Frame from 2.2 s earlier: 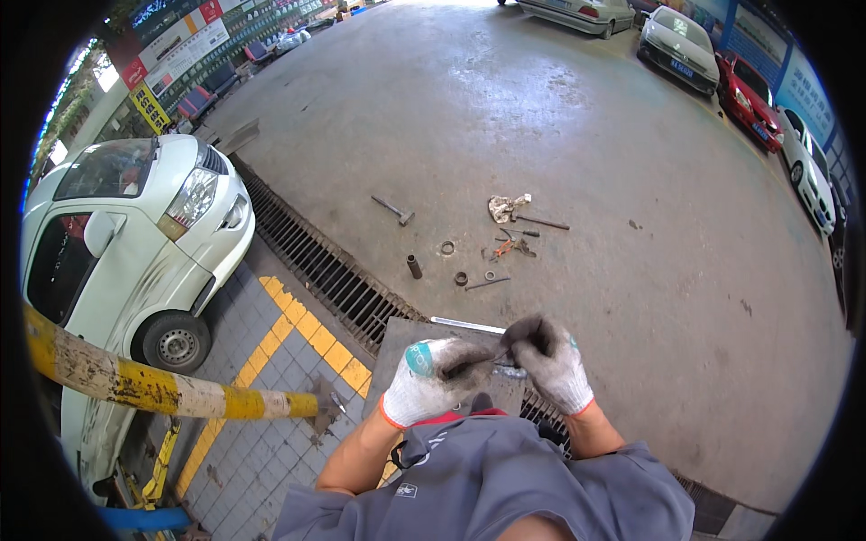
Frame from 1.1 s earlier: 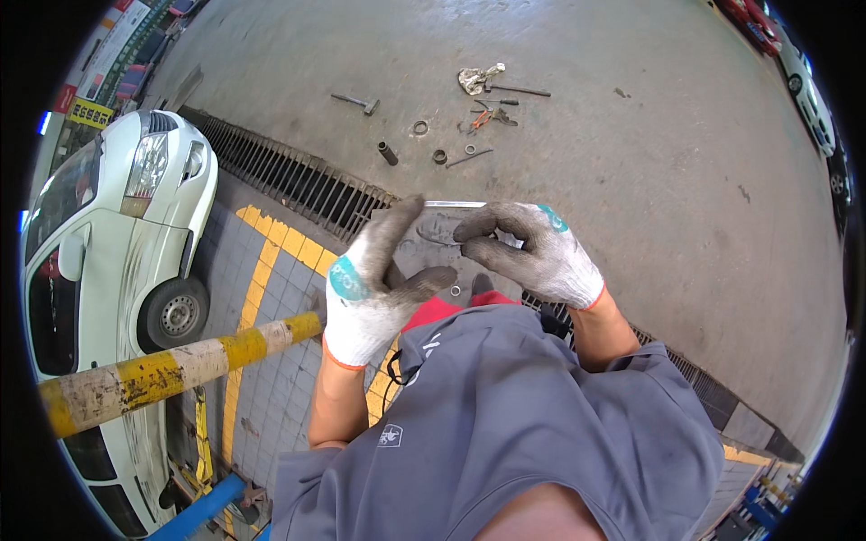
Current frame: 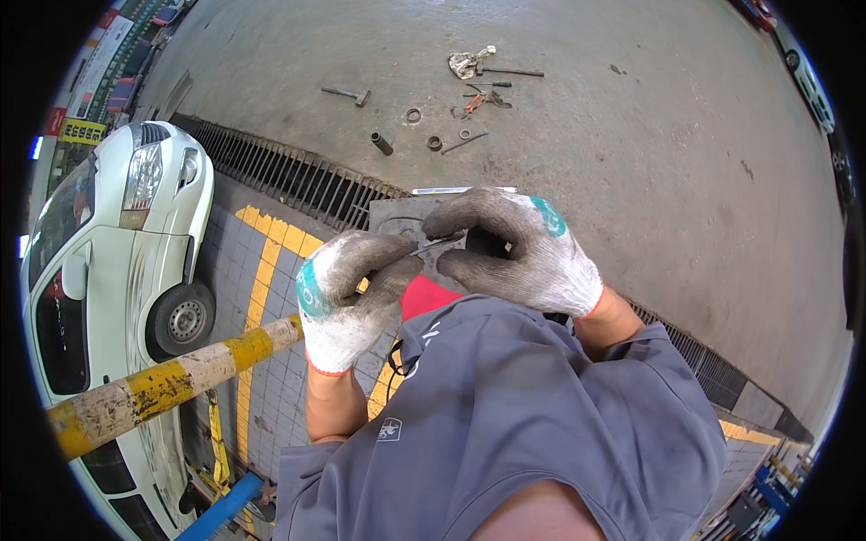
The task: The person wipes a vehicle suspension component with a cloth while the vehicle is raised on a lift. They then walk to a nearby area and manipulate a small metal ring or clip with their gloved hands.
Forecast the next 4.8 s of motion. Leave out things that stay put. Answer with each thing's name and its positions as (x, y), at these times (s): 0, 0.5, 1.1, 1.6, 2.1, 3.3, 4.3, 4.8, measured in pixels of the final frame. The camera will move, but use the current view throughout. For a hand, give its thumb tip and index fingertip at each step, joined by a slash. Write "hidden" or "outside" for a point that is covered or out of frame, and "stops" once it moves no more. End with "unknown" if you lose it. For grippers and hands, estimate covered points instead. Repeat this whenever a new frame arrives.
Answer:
thin dark metal ring: (430, 238) (421, 225) (423, 218) (418, 236) (405, 244) (425, 274) (385, 293) (327, 362)
left hand: (409, 269)/(405, 245) (426, 279)/(419, 258) (425, 278)/(419, 253) (423, 282)/(417, 260) (399, 290)/(390, 269) (416, 307)/(412, 296) (383, 334)/(375, 325) (325, 392)/(317, 389)
right hand: (456, 264)/(439, 229) (461, 264)/(448, 250) (462, 260)/(449, 249) (455, 281)/(440, 260) (465, 272)/(458, 266) (448, 299)/(435, 287) (415, 327)/(393, 313) (357, 354)/(346, 351)

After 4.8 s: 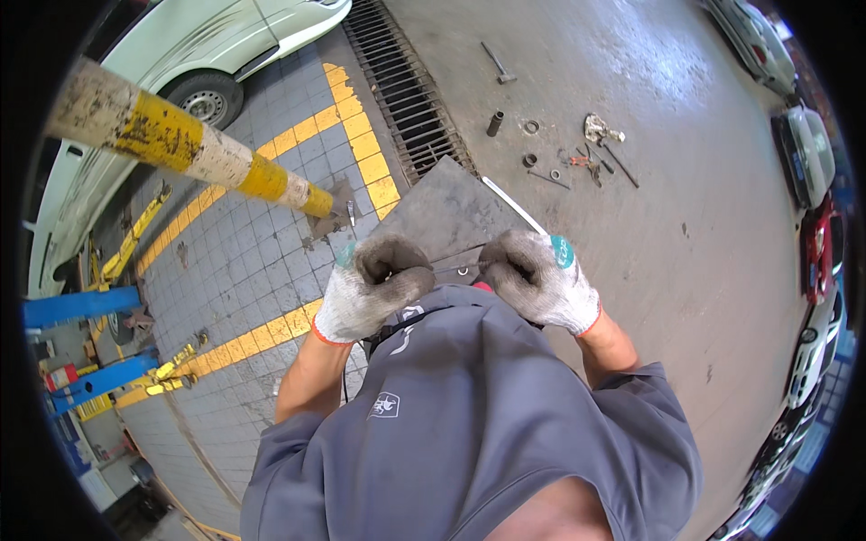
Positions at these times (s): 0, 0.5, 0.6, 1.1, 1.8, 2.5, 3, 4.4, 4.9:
thin dark metal ring: (457, 258) (383, 266) (371, 286) (386, 265) (413, 272) (417, 266) (418, 247) (413, 245) (409, 256)
left hand: (425, 284)/(420, 274) (373, 297)/(373, 285) (378, 302)/(375, 287) (373, 295)/(375, 284) (418, 284)/(417, 276) (406, 291)/(407, 276) (400, 285)/(402, 268) (397, 290)/(394, 273) (388, 296)/(385, 276)
right hand: (494, 273)/(486, 263) (396, 290)/(385, 269) (391, 289)/(381, 271) (459, 237)/(453, 233) (440, 279)/(427, 251) (447, 271)/(459, 255) (463, 269)/(457, 232) (460, 262)/(459, 241) (510, 222)/(513, 208)

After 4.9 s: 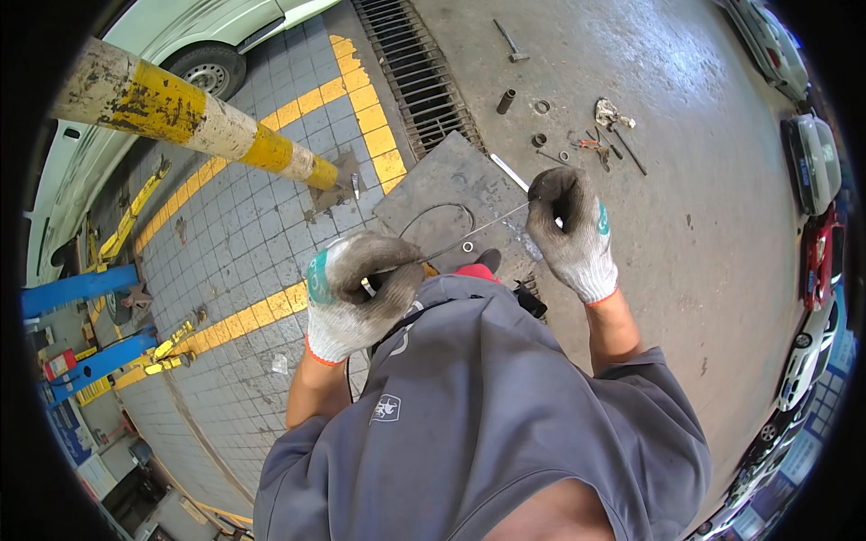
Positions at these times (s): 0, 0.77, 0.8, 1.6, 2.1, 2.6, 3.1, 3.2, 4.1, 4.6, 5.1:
thin dark metal ring: (434, 234) (441, 227) (442, 227) (422, 220) (439, 235) (450, 226) (435, 232) (437, 234) (423, 220) (446, 228) (435, 232)
left hand: (410, 275)/(409, 254) (409, 266)/(411, 251) (411, 266)/(413, 251) (431, 279)/(432, 260) (421, 278)/(429, 262) (422, 264)/(428, 243) (424, 251)/(426, 238) (422, 246)/(426, 235) (426, 244)/(433, 237) (405, 247)/(421, 238) (393, 250)/(411, 243)
right hand: (537, 202)/(541, 189) (502, 236)/(498, 198) (493, 247)/(484, 212) (456, 263)/(442, 229) (470, 265)/(449, 224) (463, 260)/(452, 230) (459, 247)/(445, 223) (460, 242)/(450, 212) (456, 240)/(451, 223) (484, 212)/(485, 198) (513, 196)/(513, 159)

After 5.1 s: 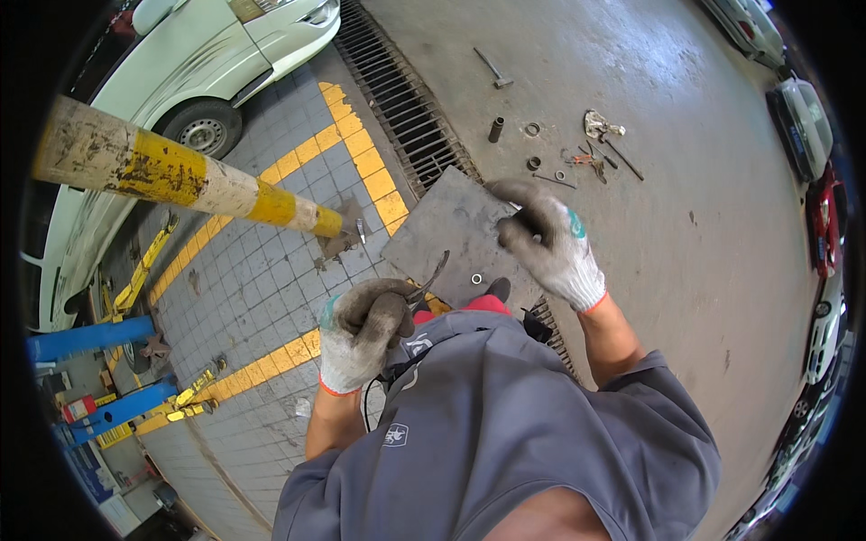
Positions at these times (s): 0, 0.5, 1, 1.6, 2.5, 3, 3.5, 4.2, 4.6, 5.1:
thin dark metal ring: (428, 280) (413, 289) (429, 295) (431, 297) (441, 302) (423, 297) (409, 304) (318, 330) (330, 333) (358, 357)
left hand: (390, 300)/(408, 292) (405, 298)/(404, 266) (432, 309)/(425, 301) (430, 319)/(426, 312) (395, 315)/(397, 310) (420, 334)/(416, 317) (391, 333)/(388, 324) (320, 348)/(308, 305) (329, 352)/(324, 335) (350, 387)/(346, 373)
right hand: (498, 235)/(493, 200) (453, 296)/(443, 283) (453, 304)/(444, 292) (462, 313)/(452, 297) (532, 216)/(512, 204) (456, 328)/(442, 297) (495, 241)/(481, 253) (341, 321)/(332, 305) (341, 351)/(338, 331) (386, 370)/(379, 356)

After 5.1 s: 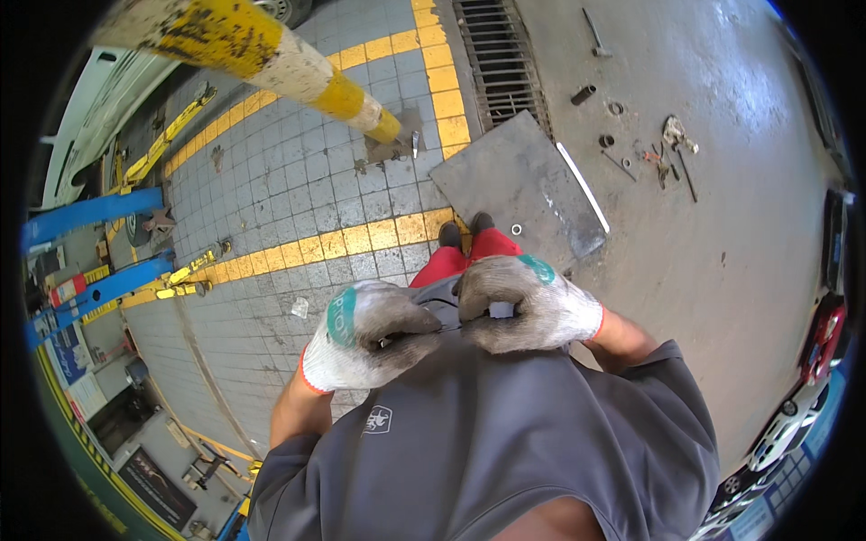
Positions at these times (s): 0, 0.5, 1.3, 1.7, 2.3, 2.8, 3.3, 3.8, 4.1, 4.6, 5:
thin dark metal ring: (448, 314) (463, 350) (444, 426) (464, 417) (455, 400) (457, 421) (466, 413) (458, 409) (459, 416) (542, 424) (577, 443)
left hand: (429, 346)/(430, 330) (445, 378)/(449, 366) (426, 440)/(431, 435) (443, 414)/(449, 408) (455, 420)/(459, 410) (429, 425)/(431, 421) (446, 429)/(454, 416) (446, 432)/(454, 421) (444, 432)/(454, 429) (505, 428)/(514, 423) (559, 441)/(566, 434)
right hand: (476, 335)/(475, 320) (476, 372)/(471, 357) (464, 454)/(473, 443) (582, 377)/(576, 358) (472, 427)/(476, 406) (488, 440)/(486, 426) (486, 430)/(482, 414) (476, 439)/(476, 423) (473, 445)/(472, 437) (525, 454)/(529, 443) (560, 460)/(571, 452)

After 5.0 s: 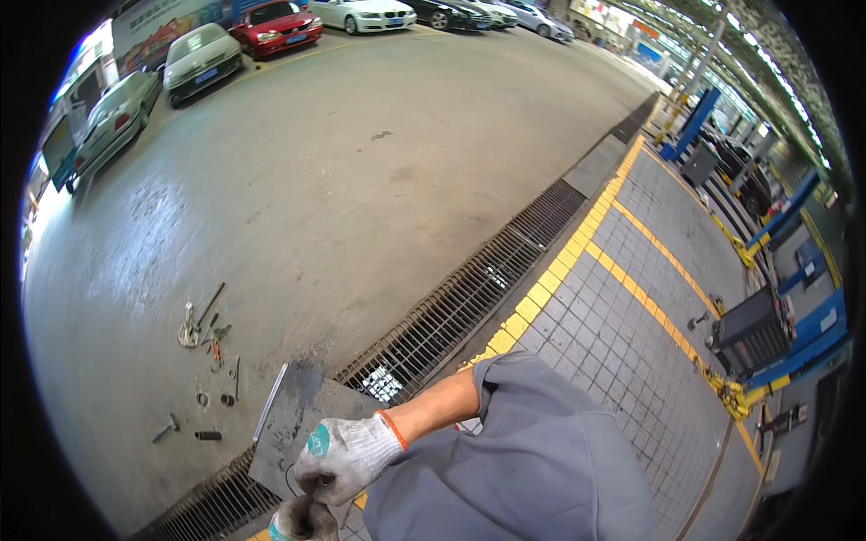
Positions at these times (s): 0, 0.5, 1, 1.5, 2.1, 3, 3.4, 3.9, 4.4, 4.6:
thin dark metal ring: (306, 487) (316, 507) (318, 518) outside outside outside outside stops
left hand: (315, 505)/(308, 500) (321, 512)/(317, 508) outside/(325, 533) outside outside outside outside outside outside outside
right hand: (328, 496)/(317, 487) (336, 493)/(327, 480) (320, 495)/(318, 500) outside outside outside outside outside outside outside

